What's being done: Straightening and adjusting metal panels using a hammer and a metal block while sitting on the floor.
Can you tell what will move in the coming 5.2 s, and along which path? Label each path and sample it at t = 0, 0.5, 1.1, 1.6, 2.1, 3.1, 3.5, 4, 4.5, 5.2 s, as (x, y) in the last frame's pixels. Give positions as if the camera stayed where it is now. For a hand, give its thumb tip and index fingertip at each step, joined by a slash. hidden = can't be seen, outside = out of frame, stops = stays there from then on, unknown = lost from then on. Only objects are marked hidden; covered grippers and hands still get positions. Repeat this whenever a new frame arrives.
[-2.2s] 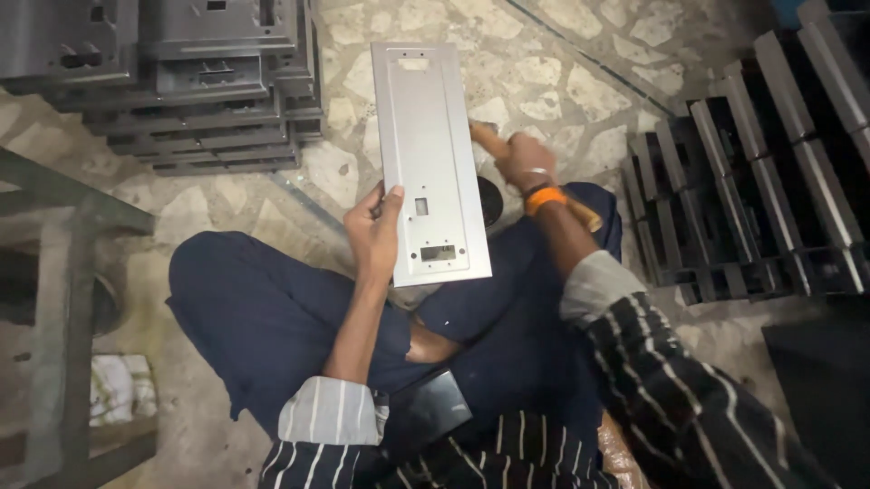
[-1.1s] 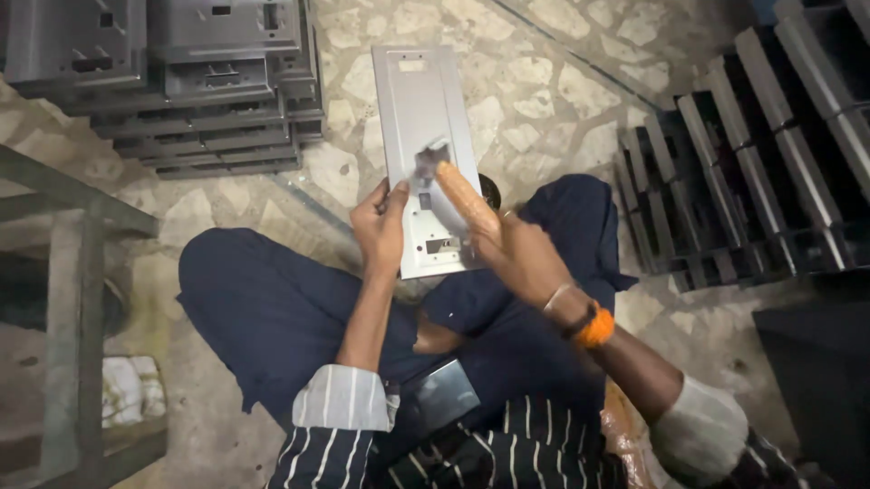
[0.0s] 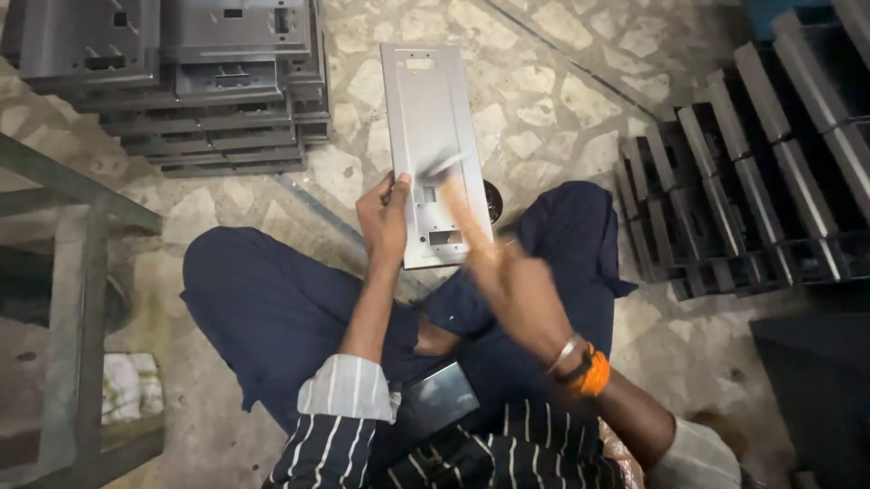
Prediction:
silver metal panel with cutouts: (435, 153) (433, 153) (434, 155) (432, 160) (428, 134) (446, 135) (405, 142) (371, 157) (359, 181) (351, 184)
wooden-handled hammer: (469, 220) (577, 189) (520, 165) (518, 174) (523, 175) (534, 178) stops
left hand: (405, 177)/(406, 172) (402, 177)/(403, 170) (403, 179)/(400, 169) (396, 180)/(400, 176) (397, 175)/(409, 175) (446, 173)/(447, 154) (367, 153)/(383, 143) (354, 160)/(402, 167) (349, 180)/(406, 165) (314, 193)/(368, 177)
right hand: (479, 255)/(495, 256) (509, 240)/(514, 238) (504, 148)/(507, 172) (493, 165)/(498, 156) (458, 133)/(455, 121) (498, 242)/(449, 214) (441, 225)/(448, 172) (468, 195)/(461, 190) (502, 206)/(498, 202) (468, 223)/(468, 216)

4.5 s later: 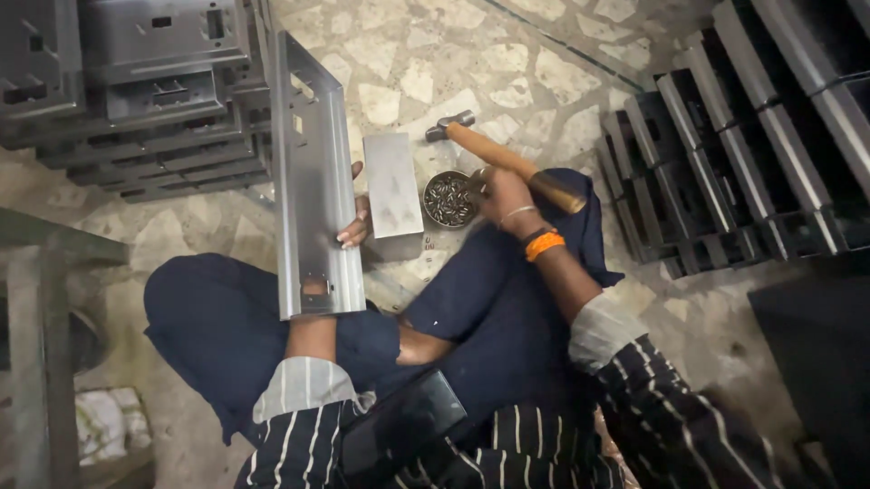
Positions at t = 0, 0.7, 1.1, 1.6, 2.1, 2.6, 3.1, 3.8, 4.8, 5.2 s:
silver metal panel with cutouts: (317, 183) (310, 187) (308, 183) (308, 178) (315, 178) (316, 181) (317, 182) (334, 143) (335, 89) (354, 119)
left hand: (305, 183)/(365, 161) (272, 201)/(327, 178) (302, 196)/(353, 174) (311, 188)/(359, 164) (314, 185)/(357, 164) (322, 186)/(360, 163) (319, 181)/(359, 162) (304, 153)/(330, 147) (307, 106)/(318, 102) (339, 154)/(337, 141)
right hand: (472, 191)/(468, 188) (443, 212)/(442, 204) (437, 192)/(435, 182) (394, 218)/(388, 210) (393, 217)/(393, 199) (407, 222)/(402, 215) (407, 220)/(405, 202) (372, 297)/(377, 240) (404, 182)/(402, 145) (407, 229)/(413, 187)

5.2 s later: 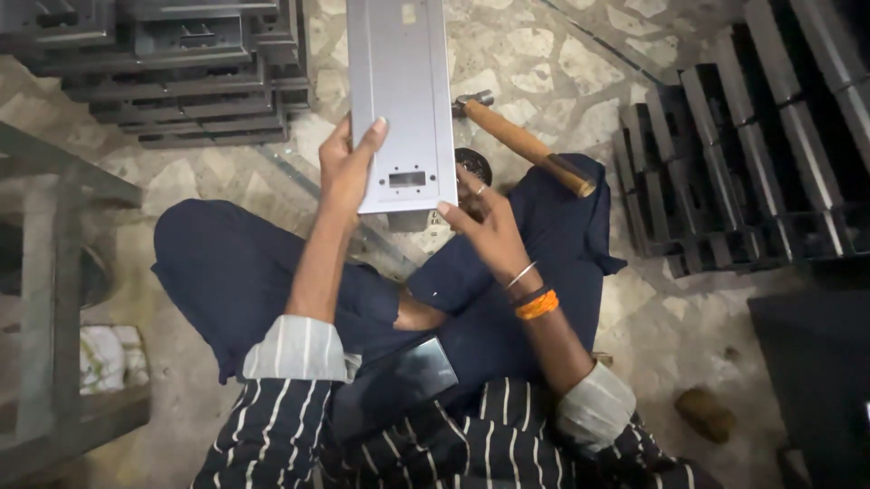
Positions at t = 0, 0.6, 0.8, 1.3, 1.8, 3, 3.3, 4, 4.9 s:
wooden-handled hammer: (521, 141) (521, 141) (521, 141) (521, 141) (521, 141) (516, 115) (470, 220) (531, 144) (455, 221)
left hand: (381, 124)/(379, 110) (388, 130)/(383, 111) (388, 128)/(383, 112) (390, 128)/(386, 110) (395, 133)/(382, 105) (391, 139)/(379, 115) (395, 142)/(385, 120) stops
right hand: (441, 210)/(451, 167) (440, 217)/(453, 174) (439, 215)/(453, 173) (441, 214)/(454, 172) (444, 214)/(456, 175) (504, 159)/(517, 147) (471, 265)/(493, 250) (507, 210)/(522, 188) (460, 258)/(483, 252)

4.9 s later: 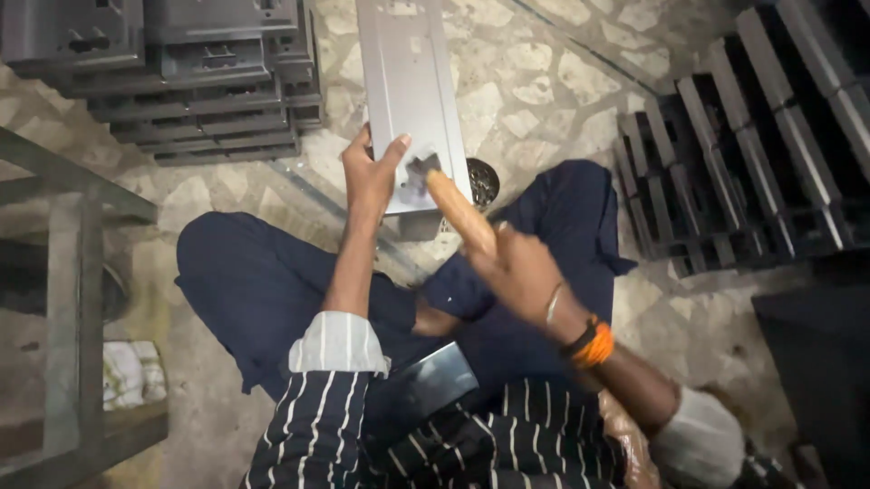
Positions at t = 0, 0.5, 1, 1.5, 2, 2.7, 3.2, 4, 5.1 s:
silver metal panel with cutouts: (412, 98) (419, 96) (409, 100) (411, 94) (332, 100) (344, 117) (345, 115) (346, 113) (350, 109)
wooden-handled hammer: (464, 217) (473, 222) (503, 127) (529, 149) stops
left hand: (404, 143)/(392, 124) (408, 139)/(397, 119) (405, 145)/(394, 128) (400, 145)/(387, 123) (330, 186)/(381, 141) (359, 171)/(385, 145) (345, 163)/(384, 143) (359, 165)/(386, 139) (353, 193)/(391, 139)
right hand: (468, 254)/(491, 248) (478, 248)/(498, 245) (500, 152)/(513, 141) (477, 145)/(477, 147) (467, 165)/(469, 167) (461, 203)/(457, 185) (465, 189)/(465, 182) (422, 197)/(424, 193) (438, 201)/(436, 188)

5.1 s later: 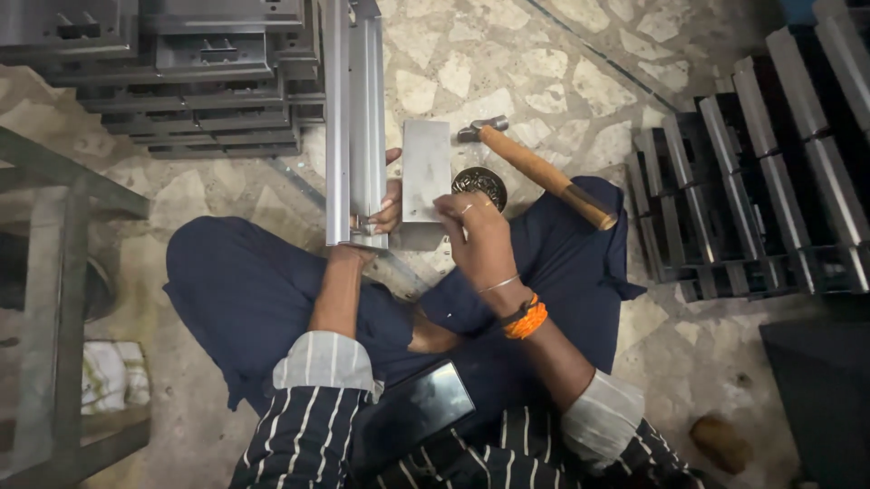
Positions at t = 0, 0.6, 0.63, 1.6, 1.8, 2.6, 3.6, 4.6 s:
silver metal panel with cutouts: (356, 120) (376, 121) (383, 121) (424, 133) (425, 132) (423, 139) (419, 130) (427, 132)
wooden-handled hammer: (538, 171) (538, 171) (538, 171) hidden hidden hidden (512, 139) (487, 232)
left hand: (355, 205)/(396, 151) (352, 164)/(396, 149) (356, 165)/(395, 152) (405, 179)/(397, 148) (404, 178)/(398, 149) (408, 182)/(395, 145) (400, 170)/(392, 148) (409, 175)/(403, 152)
right hand: (441, 216)/(439, 204) (444, 215)/(447, 199) (449, 215)/(450, 202) (453, 242)/(449, 226) (454, 241)/(448, 229) (456, 242)/(451, 231) (507, 158)/(520, 150) (489, 278)/(499, 262)

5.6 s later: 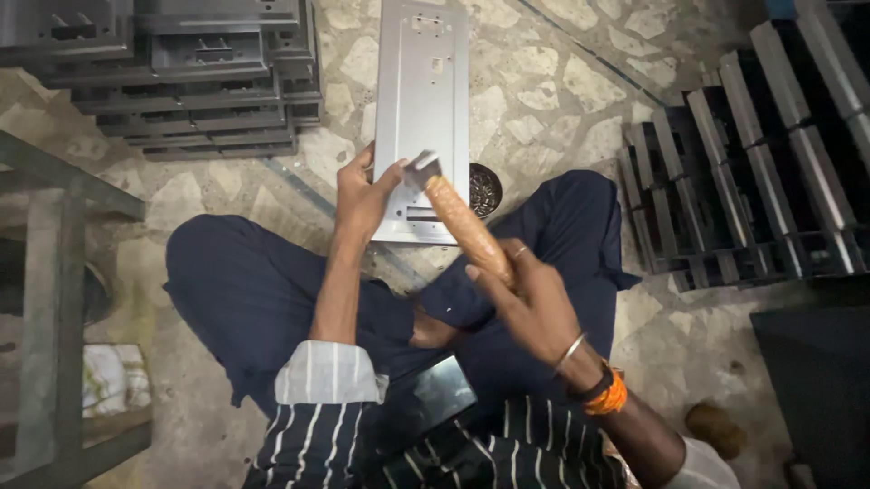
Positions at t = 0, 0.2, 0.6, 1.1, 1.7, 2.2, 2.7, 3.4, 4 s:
silver metal panel with cutouts: (421, 120) (424, 119) (416, 118) (409, 115) stops
wooden-handled hammer: (466, 228) (487, 216) (470, 209) (494, 204) (500, 169) (498, 179) (463, 220) (486, 188) (526, 153)
right hand: (474, 271)/(488, 252) (482, 261)/(496, 247) (476, 255)/(497, 238) (493, 251)/(508, 239) (494, 234)/(509, 217) (492, 232)/(513, 231) (468, 262)/(492, 257) (486, 233)/(507, 243) (509, 155)/(503, 135)

